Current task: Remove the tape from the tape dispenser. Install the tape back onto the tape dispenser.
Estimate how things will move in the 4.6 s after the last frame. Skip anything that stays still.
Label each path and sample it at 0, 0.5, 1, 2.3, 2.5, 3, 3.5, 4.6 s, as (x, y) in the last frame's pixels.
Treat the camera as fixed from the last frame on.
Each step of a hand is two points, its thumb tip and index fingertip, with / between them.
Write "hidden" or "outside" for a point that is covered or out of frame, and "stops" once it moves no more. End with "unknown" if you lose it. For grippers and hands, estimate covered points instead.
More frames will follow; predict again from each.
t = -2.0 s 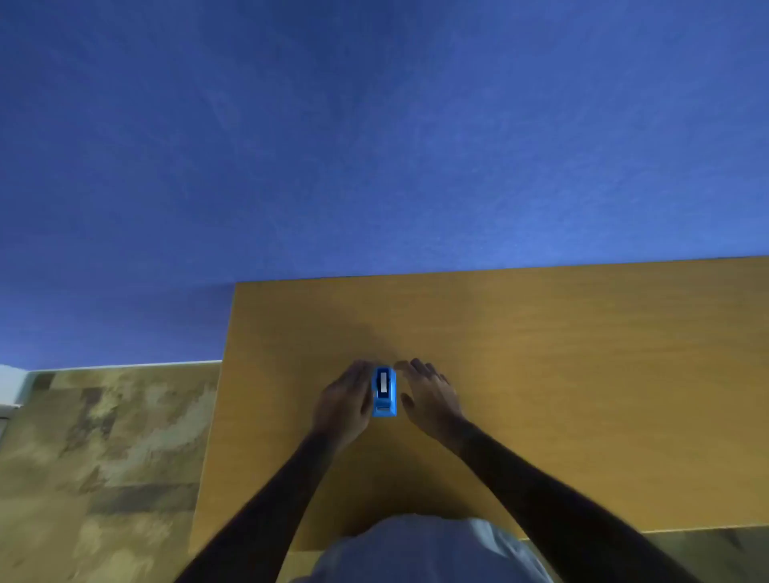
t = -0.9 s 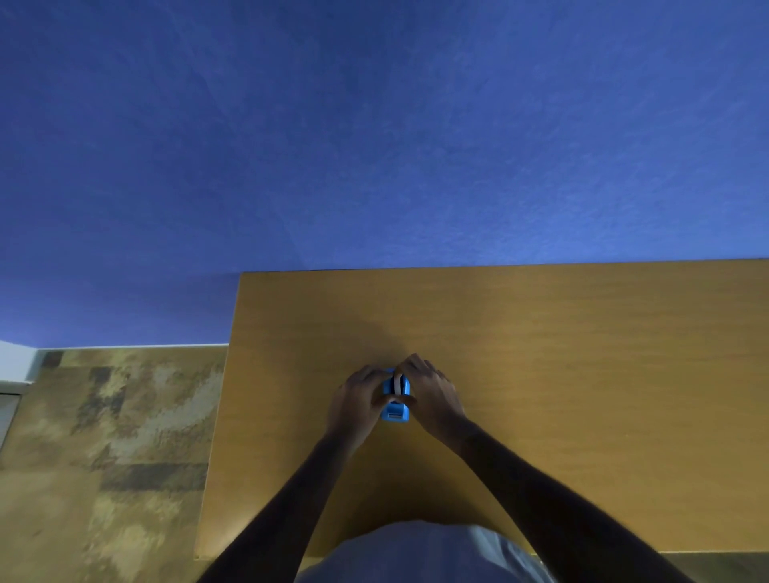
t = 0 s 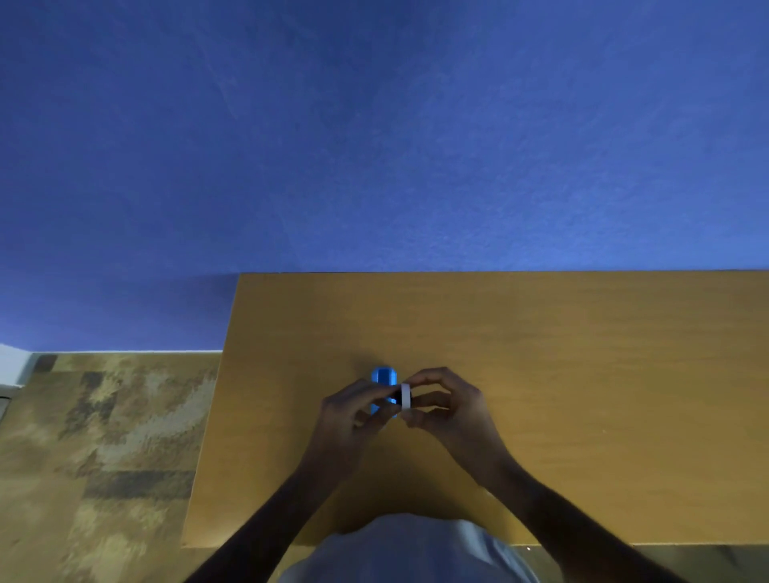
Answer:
thin white tape roll: (406, 397) (457, 450) (531, 515) (453, 455) stops
black tape spool hub: (399, 397) (446, 445) (512, 508) (371, 438) (364, 446) (371, 483) (371, 500) (364, 488)
clear tape roll: hidden (497, 493) (497, 493) hidden hidden (491, 480) (486, 459) (408, 480)
left hand: (390, 406)/(399, 392) (444, 462)/(454, 442) (504, 522)/(510, 502) (366, 452)/(365, 427) (361, 460)/(359, 439) (367, 495)/(366, 469) (368, 520)/(369, 484) (367, 506)/(360, 479)
right hand: (405, 416)/(411, 388) (464, 477)/(465, 445) (535, 533)/(534, 520) (453, 471)/(453, 442) (463, 486)/(475, 446) (486, 505)/(494, 473) (482, 474)/(488, 456) (418, 510)/(414, 489)

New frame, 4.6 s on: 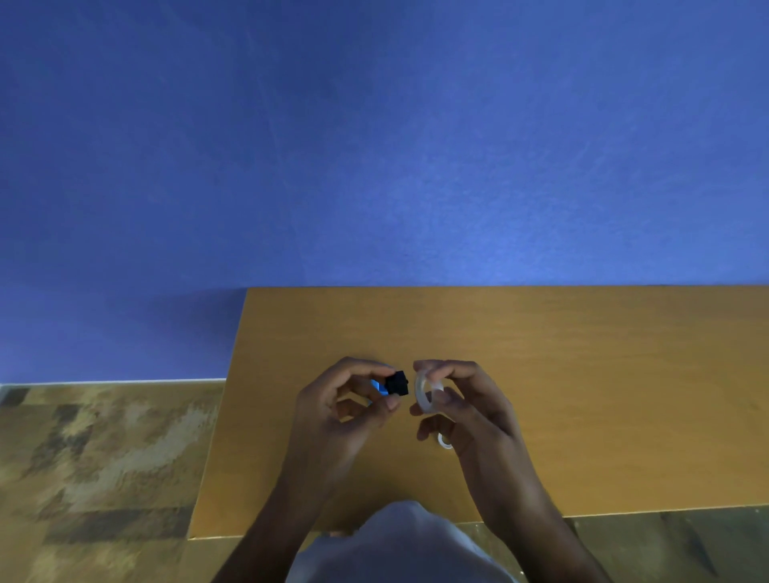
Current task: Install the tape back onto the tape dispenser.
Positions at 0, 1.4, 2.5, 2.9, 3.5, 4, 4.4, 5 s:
black tape spool hub: (396, 383) (370, 361) (363, 358) (375, 359) (373, 360) (363, 353) (366, 356) (390, 350)
clear tape roll: (425, 389) (409, 362) (400, 361) (390, 364) (381, 363) (370, 353) (371, 356) (395, 349)
left hand: (398, 401)/(394, 377) (364, 370)/(369, 354) (356, 363)/(360, 354) (370, 367)/(375, 348) (362, 360)/(366, 353) (361, 361)/(365, 350) (358, 365)/(365, 353) (354, 346)/(360, 339)
right hand: (437, 400)/(432, 392) (416, 362)/(409, 350) (382, 384)/(399, 346) (369, 384)/(383, 342) (363, 385)/(381, 346) (366, 375)/(379, 339) (368, 377)/(378, 344) (393, 367)/(402, 336)

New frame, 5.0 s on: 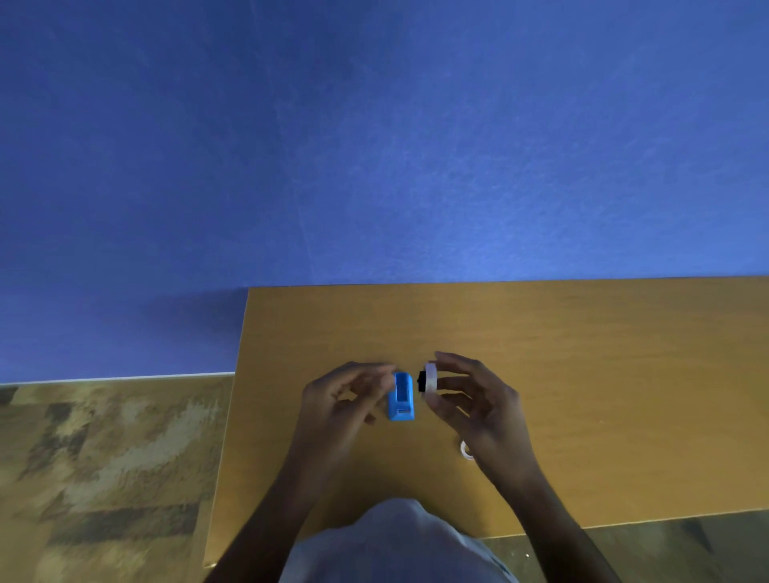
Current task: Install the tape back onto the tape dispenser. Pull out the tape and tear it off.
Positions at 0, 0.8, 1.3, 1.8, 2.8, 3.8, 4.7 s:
black tape spool hub: (425, 380) (411, 376) (403, 382) (401, 384) (401, 382) (401, 383) hidden
clear tape roll: (431, 379) (409, 376) (403, 382) stops
left hand: (388, 380)/(393, 372) (384, 379)/(393, 380) (383, 384)/(391, 380) (382, 381)/(387, 381) (404, 376)/(393, 373) (405, 394)/(399, 370) (403, 399)/(399, 371)
right hand: (430, 400)/(439, 364) (413, 390)/(409, 367) (407, 397)/(402, 372) (407, 399)/(402, 375) (402, 391)/(409, 373) (404, 398)/(404, 378) (406, 394)/(406, 389)

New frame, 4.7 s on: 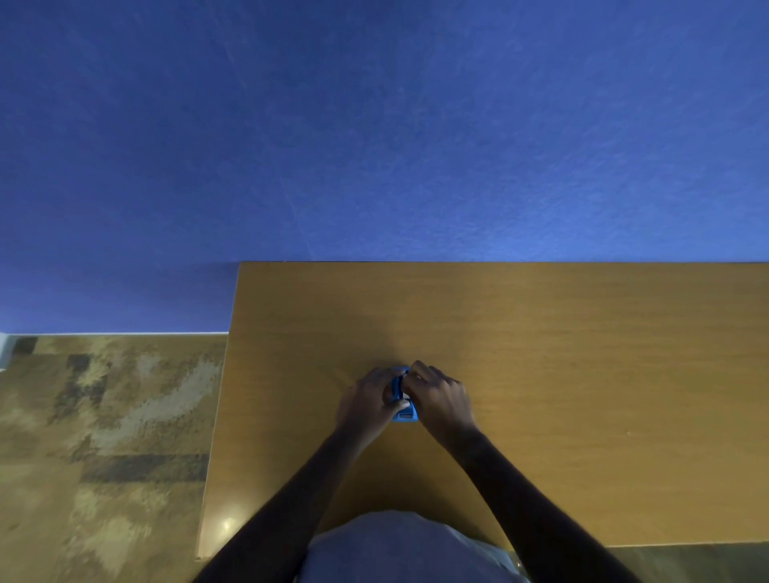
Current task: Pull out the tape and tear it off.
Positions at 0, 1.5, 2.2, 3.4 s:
left hand: (405, 404)/(404, 372) (407, 422)/(395, 366) (401, 422)/(393, 367) (409, 427)/(394, 365)
right hand: (410, 396)/(411, 391) (414, 430)/(416, 438) (410, 431)/(413, 437) (420, 455)/(408, 433)

